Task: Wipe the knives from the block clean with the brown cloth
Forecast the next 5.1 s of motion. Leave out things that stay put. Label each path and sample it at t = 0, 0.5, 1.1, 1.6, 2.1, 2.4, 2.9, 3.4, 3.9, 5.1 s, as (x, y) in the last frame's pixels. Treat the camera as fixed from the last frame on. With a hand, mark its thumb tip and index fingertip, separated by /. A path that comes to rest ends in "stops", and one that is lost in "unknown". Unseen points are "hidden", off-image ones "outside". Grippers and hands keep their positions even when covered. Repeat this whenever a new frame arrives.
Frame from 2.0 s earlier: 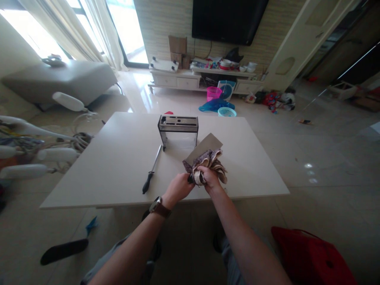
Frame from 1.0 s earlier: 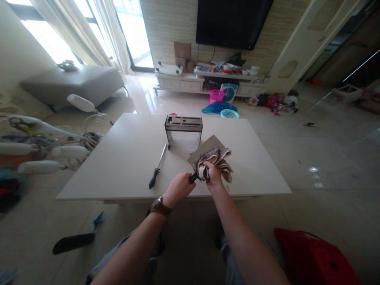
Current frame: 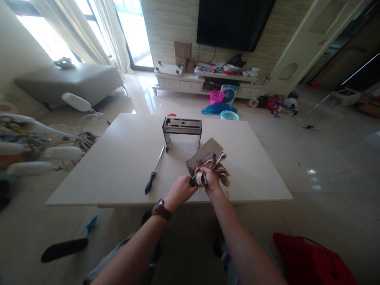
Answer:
steel cleaver with black handle: (203, 153) (204, 152) (203, 152) (204, 153) (203, 153) (202, 154) (202, 155) (204, 151) (205, 162) (203, 149)

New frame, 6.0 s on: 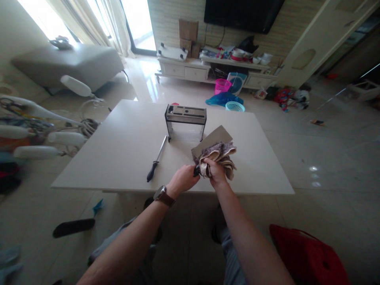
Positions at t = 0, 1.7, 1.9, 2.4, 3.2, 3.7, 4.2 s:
steel cleaver with black handle: (209, 142) (208, 141) (205, 150) (199, 152) (205, 142) (207, 153) (205, 157)
brown patterned cloth: (218, 157) (216, 157) (225, 157) (248, 154) (213, 159) (228, 158) (251, 155)
left hand: (197, 175)/(196, 177) (197, 175)/(196, 177) (191, 179)/(190, 181) (181, 178)/(177, 180) (199, 174)/(197, 175) (192, 179)/(193, 179) (181, 179)/(180, 181)
right hand: (204, 157)/(207, 155) (203, 157)/(207, 156) (211, 155)/(214, 153) (234, 150)/(239, 148) (200, 159)/(203, 158) (215, 154)/(218, 152) (237, 150)/(243, 149)

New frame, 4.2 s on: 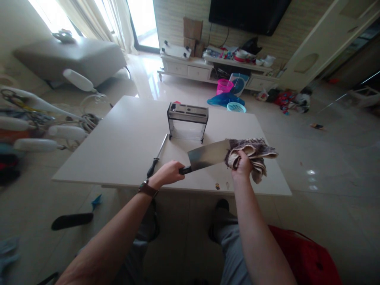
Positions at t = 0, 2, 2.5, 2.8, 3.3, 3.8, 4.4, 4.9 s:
steel cleaver with black handle: (205, 156) (205, 161) (209, 145) (203, 133) (209, 137) stops
brown patterned cloth: (251, 155) (245, 154) (244, 152) (233, 153) (216, 155) stops
left hand: (181, 176)/(180, 178) (193, 181)/(192, 189) (195, 167)/(190, 167) (189, 157)/(187, 159) (191, 164)/(190, 158) (192, 162)/(193, 158) (193, 167)/(194, 159) (192, 163)/(194, 161)
right hand: (237, 150)/(243, 149) (233, 150)/(235, 150) (237, 149)/(238, 150) unknown

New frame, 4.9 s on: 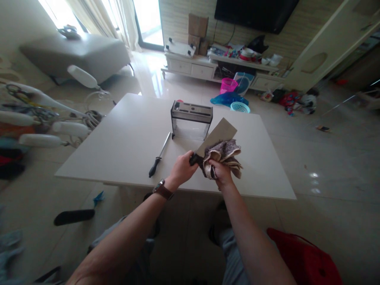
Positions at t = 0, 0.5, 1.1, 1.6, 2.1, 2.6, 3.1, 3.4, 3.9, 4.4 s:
steel cleaver with black handle: (214, 138) (214, 144) (211, 146) (206, 161) (207, 157) (212, 137) (213, 137) (211, 137) (211, 139) (212, 149)
brown patterned cloth: (223, 156) (228, 158) (224, 159) (240, 157) (248, 156) (219, 156) (220, 157) (222, 155) (225, 155) (231, 158)
left hand: (196, 163)/(197, 161) (195, 167)/(194, 166) (192, 168)/(192, 167) (185, 170)/(187, 169) (182, 167)/(183, 167) (197, 164)/(198, 163) (196, 163)/(197, 162) (193, 161)/(193, 160) (192, 163)/(193, 161) (192, 166)/(191, 166)
right hand: (207, 160)/(211, 157) (215, 157)/(217, 154) (211, 157)/(214, 155) (227, 155)/(230, 153) (238, 151)/(241, 150) (205, 158)/(208, 155) (205, 159)/(209, 156) (206, 159)/(210, 156) (210, 157)/(213, 154) (217, 156)/(220, 154)

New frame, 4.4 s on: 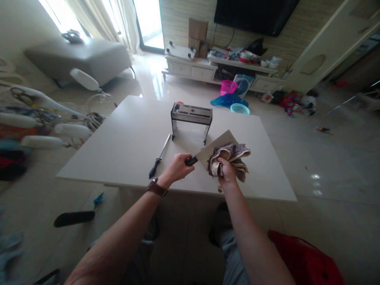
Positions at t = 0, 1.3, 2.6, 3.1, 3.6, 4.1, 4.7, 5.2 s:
steel cleaver with black handle: (211, 150) (208, 161) (209, 141) (207, 139) (211, 151) (208, 158) (202, 138) (208, 141)
brown patterned cloth: (230, 159) (243, 159) (220, 158) (226, 157) (230, 160) (236, 160) (227, 156) (225, 157)
left hand: (191, 167)/(190, 167) (185, 170)/(185, 171) (193, 163)/(192, 163) (191, 162)/(191, 161) (192, 168)/(192, 168) (186, 169)/(188, 168) (188, 160)/(189, 158) (190, 163)/(192, 162)
right hand: (216, 157)/(219, 155) (231, 154)/(234, 153) (205, 161)/(209, 159) (211, 157)/(215, 155) (217, 157)/(221, 155) (222, 156)/(226, 154) (215, 156)/(219, 155) (211, 157)/(214, 155)

